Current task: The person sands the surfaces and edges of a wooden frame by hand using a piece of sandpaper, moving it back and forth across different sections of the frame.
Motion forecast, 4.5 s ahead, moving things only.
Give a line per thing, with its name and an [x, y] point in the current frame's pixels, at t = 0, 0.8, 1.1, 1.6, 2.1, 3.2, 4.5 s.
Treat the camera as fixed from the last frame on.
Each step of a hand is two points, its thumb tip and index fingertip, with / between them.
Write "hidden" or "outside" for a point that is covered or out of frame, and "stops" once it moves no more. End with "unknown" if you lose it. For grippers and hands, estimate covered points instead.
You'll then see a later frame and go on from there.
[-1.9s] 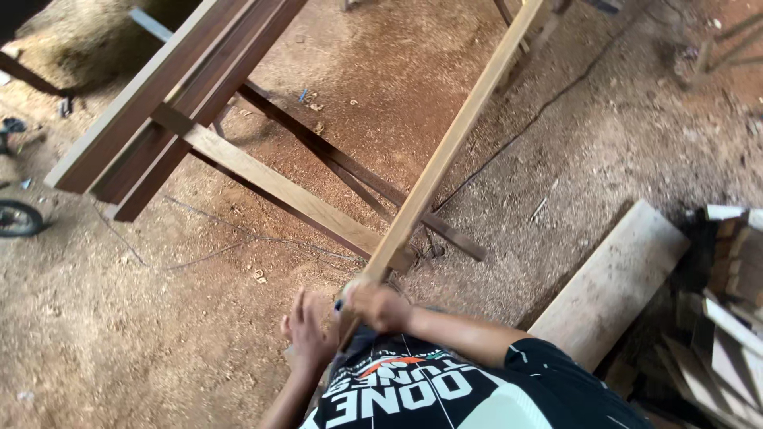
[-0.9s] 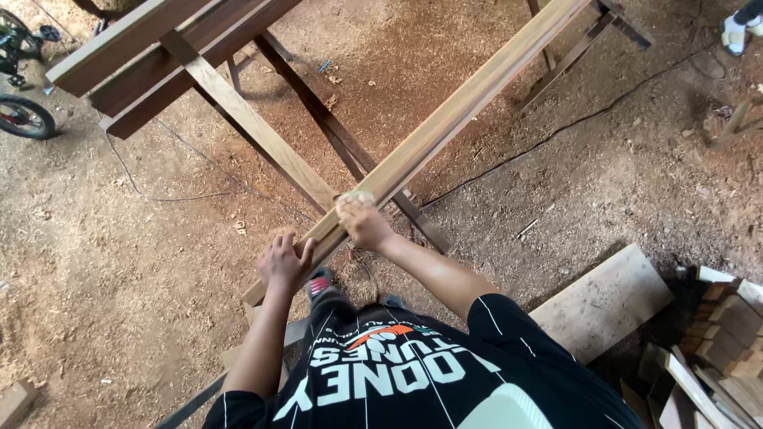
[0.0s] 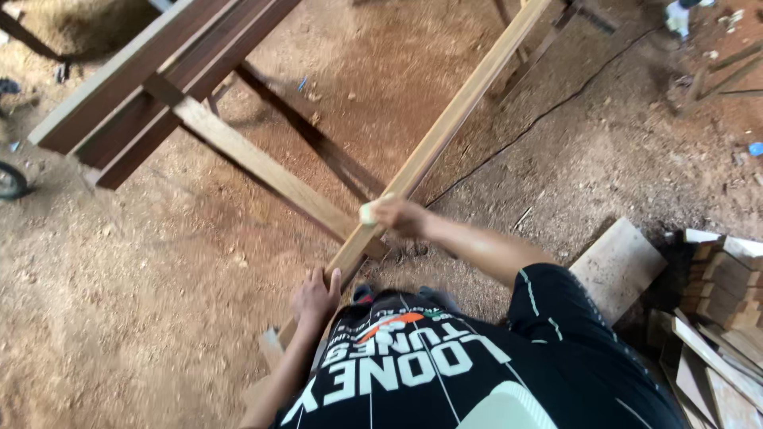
green-backed piece of sandpaper: [372, 212] [400, 182] [409, 185] [425, 161] [447, 132] [434, 148] [470, 102]
left hand: [336, 273]/[323, 273] [367, 232]/[354, 227] [381, 216]/[365, 205] [384, 213]/[369, 208] [380, 207]/[362, 208] [371, 202]/[362, 218] [375, 203]/[360, 214]
right hand: [373, 221]/[370, 223] [390, 190]/[396, 202] [410, 182]/[410, 194] [426, 163]/[424, 178] [444, 133]/[442, 148] [437, 141]/[436, 156] [473, 109]/[466, 122]

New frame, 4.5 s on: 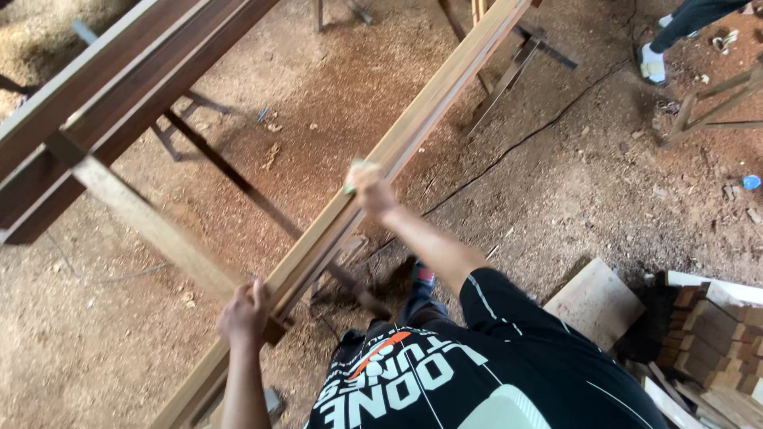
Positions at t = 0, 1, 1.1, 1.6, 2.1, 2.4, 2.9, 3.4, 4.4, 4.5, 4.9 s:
green-backed piece of sandpaper: [358, 174] [381, 142] [385, 144] [403, 125] [405, 121] [415, 88] [429, 75] [437, 59] [445, 51] [450, 52] [459, 36]
left hand: [258, 282]/[251, 289] [323, 194]/[307, 200] [323, 196]/[309, 202] [322, 193]/[315, 204] [323, 197]/[318, 209] [322, 198]/[316, 211] [346, 175]/[339, 175] [392, 149]/[376, 136] [395, 138]/[378, 132] [394, 138]/[376, 133] [386, 138]/[370, 134]
right hand: [362, 181]/[354, 196] [387, 141]/[383, 156] [389, 140]/[382, 153] [406, 120]/[402, 132] [404, 114]/[399, 125] [405, 100]/[410, 111] [422, 78]/[426, 95] [432, 57]/[436, 76] [444, 50]/[448, 67] [449, 51]/[452, 66] [463, 32]/[458, 49]

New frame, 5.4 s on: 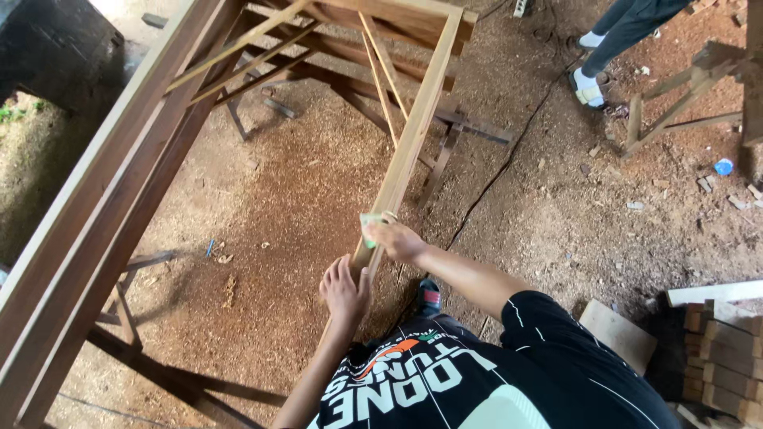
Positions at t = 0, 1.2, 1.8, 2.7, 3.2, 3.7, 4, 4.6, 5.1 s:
green-backed piece of sandpaper: [374, 226] [405, 148] [400, 139] [412, 110] [420, 84] [431, 61] [442, 42] [438, 49] [438, 59]
left hand: [364, 271]/[344, 257] [366, 257]/[341, 255] [365, 256]/[342, 256] [361, 266]/[344, 266] [360, 250]/[340, 252] [363, 216]/[341, 215] [367, 213]/[345, 210] [421, 106]/[399, 108] [419, 101]/[398, 106]
right hand: [377, 225]/[376, 238] [398, 151]/[406, 166] [403, 143]/[407, 156] [407, 106]/[416, 125] [429, 82]/[424, 101] [434, 55]/[439, 73] [439, 44]/[438, 60] [446, 42]/[441, 64] [445, 54]/[442, 73]

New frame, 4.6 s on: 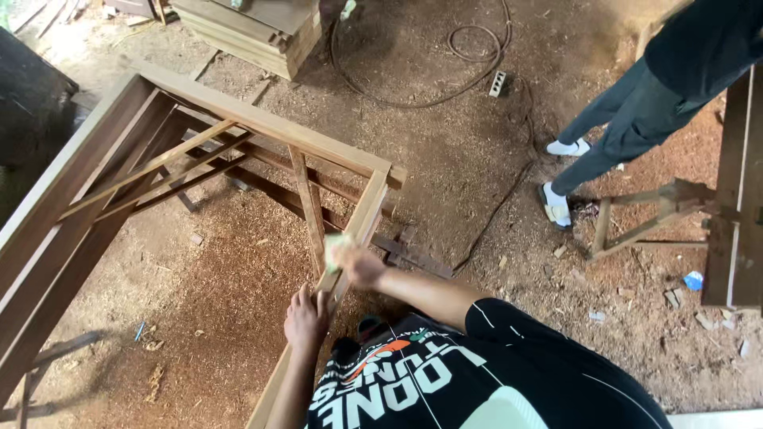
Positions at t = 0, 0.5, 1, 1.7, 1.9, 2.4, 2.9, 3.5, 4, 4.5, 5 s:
green-backed piece of sandpaper: [336, 249] [345, 244] [358, 222] [381, 167] [384, 182] [387, 167] [390, 160] [386, 156] [389, 150] [365, 153] [352, 147]
left hand: [324, 293]/[303, 285] [321, 287]/[301, 284] [333, 251]/[315, 251] [338, 246]/[322, 256] [338, 246]/[322, 257] [335, 245]/[325, 258] [332, 245]/[326, 258] [348, 217]/[336, 216] [351, 186]/[341, 196] [355, 192]/[343, 201] [355, 196]/[344, 203]
right hand: [343, 246]/[341, 262] [352, 241]/[350, 258] [364, 223]/[357, 235] [380, 173]/[380, 180] [384, 185]/[384, 198] [390, 174]/[377, 176] [395, 169]/[380, 165] [392, 164]/[374, 162] [397, 149]/[387, 160] [373, 157]/[366, 162] [359, 152]/[353, 158]

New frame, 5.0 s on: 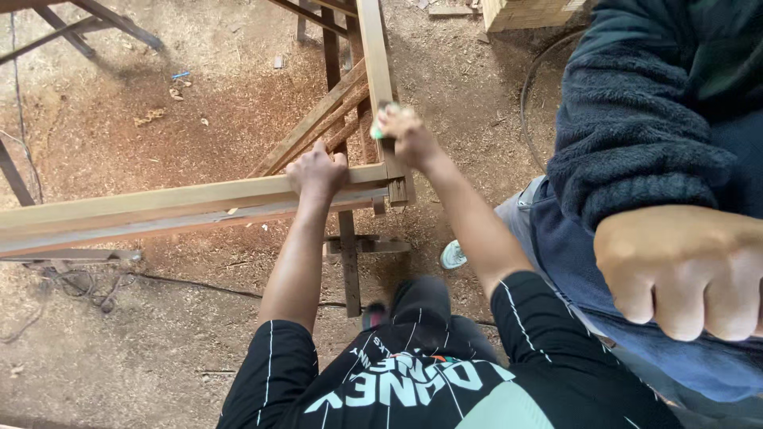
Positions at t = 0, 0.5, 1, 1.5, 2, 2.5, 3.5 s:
green-backed piece of sandpaper: [386, 120] [386, 106] [387, 95] [385, 85] [385, 61] [384, 70] [388, 90]
right hand: [385, 132]/[376, 131] [387, 113]/[377, 116] [391, 106]/[376, 102] [391, 94]/[376, 92] [383, 63]/[373, 63] [377, 79]/[375, 80] [385, 92]/[375, 91]

